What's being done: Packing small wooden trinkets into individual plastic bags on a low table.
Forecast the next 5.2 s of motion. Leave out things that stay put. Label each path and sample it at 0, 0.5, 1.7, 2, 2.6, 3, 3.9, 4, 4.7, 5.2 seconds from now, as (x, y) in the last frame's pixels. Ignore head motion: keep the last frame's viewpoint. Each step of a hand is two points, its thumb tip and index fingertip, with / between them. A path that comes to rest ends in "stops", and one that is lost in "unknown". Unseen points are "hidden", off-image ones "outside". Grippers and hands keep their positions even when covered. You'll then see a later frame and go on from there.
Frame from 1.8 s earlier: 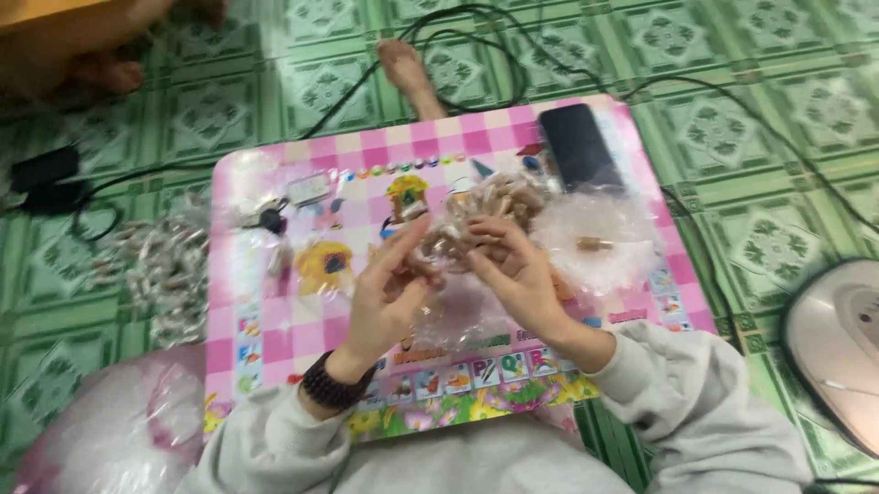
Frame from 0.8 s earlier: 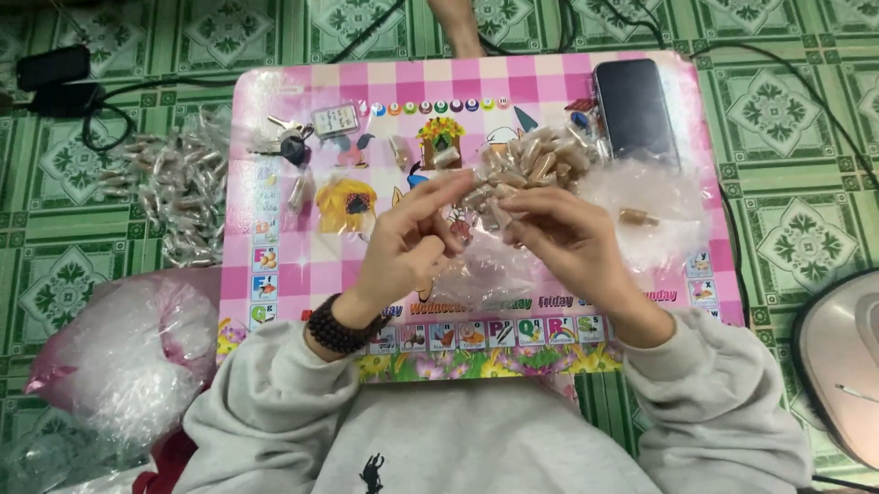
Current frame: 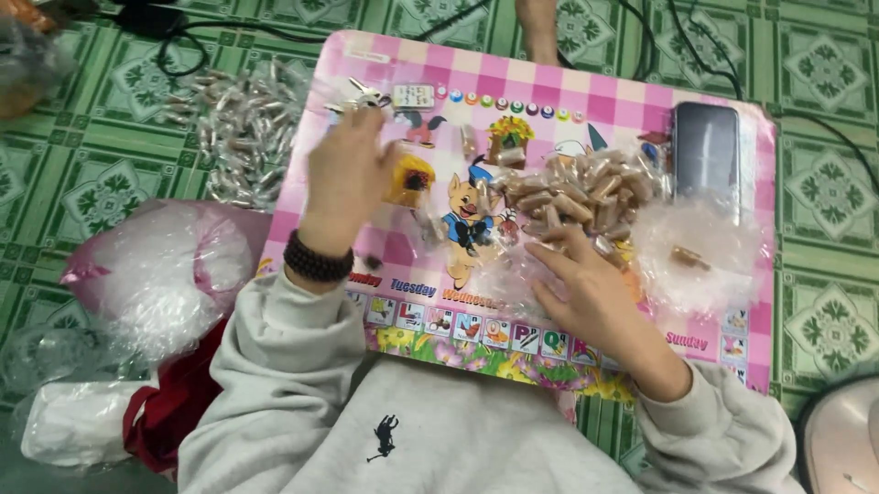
small clear plastic bag: (418, 177) (521, 207) (563, 210) (551, 215) (558, 227) (527, 257) hidden hidden hidden hidden
small clear plastic bag: hidden hidden hidden hidden hidden hidden (492, 219) (546, 229) (557, 236) (551, 224)
left hand: (396, 147)/(383, 128) (497, 205)/(503, 188) (534, 218)/(552, 179) (522, 207)/(527, 151) (533, 240)/(547, 173) (495, 292)/(513, 241) (480, 218)/(473, 205) (537, 231)/(538, 213) (544, 236)/(543, 233) (533, 220)/(534, 222)
right hand: (534, 285)/(524, 245) (554, 247)/(554, 227) (581, 226)/(603, 204) (593, 221)/(611, 207) (581, 236)/(588, 228) (540, 291)/(535, 267) (562, 256)/(544, 248) (533, 276)/(561, 211) (561, 253)/(587, 210) (595, 229)/(595, 202)

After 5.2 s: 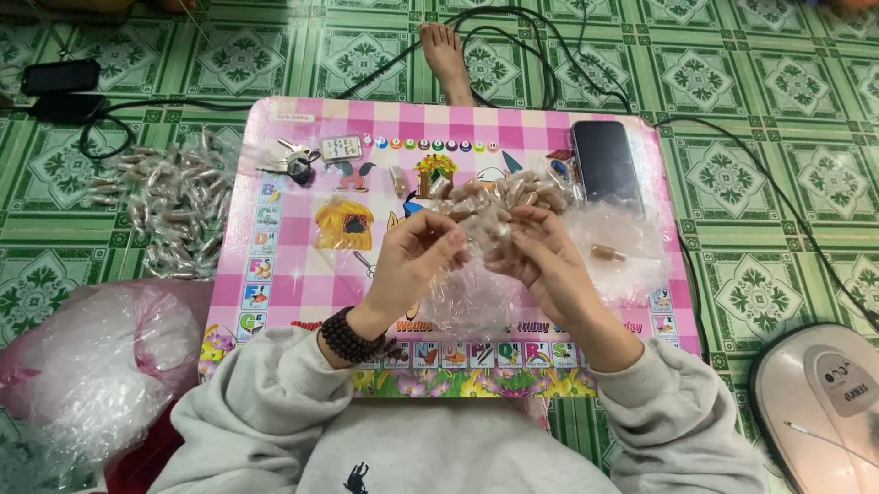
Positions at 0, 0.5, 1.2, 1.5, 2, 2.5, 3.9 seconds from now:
stack of clear plastic bags: (470, 299) (470, 299) (470, 299) (470, 299) (456, 301) (480, 301) (618, 226)
small clear plastic bag: (481, 236) (474, 222) (470, 230) (481, 268) hidden hidden hidden
small wooden trinket: (607, 252) (607, 252) (607, 252) (607, 252) (607, 252) (607, 252) (616, 231)
left hand: (462, 234)/(464, 236) (443, 219)/(446, 225) (446, 215)/(445, 209) (462, 268)/(476, 268) (447, 270)/(465, 258) (460, 369)/(464, 282) (611, 248)/(610, 187)
right hand: (521, 234)/(518, 211) (512, 231)/(517, 207) (510, 262)/(499, 233) (510, 303)/(489, 276) (481, 310)/(472, 283) (486, 325)/(479, 281) (608, 247)/(615, 232)

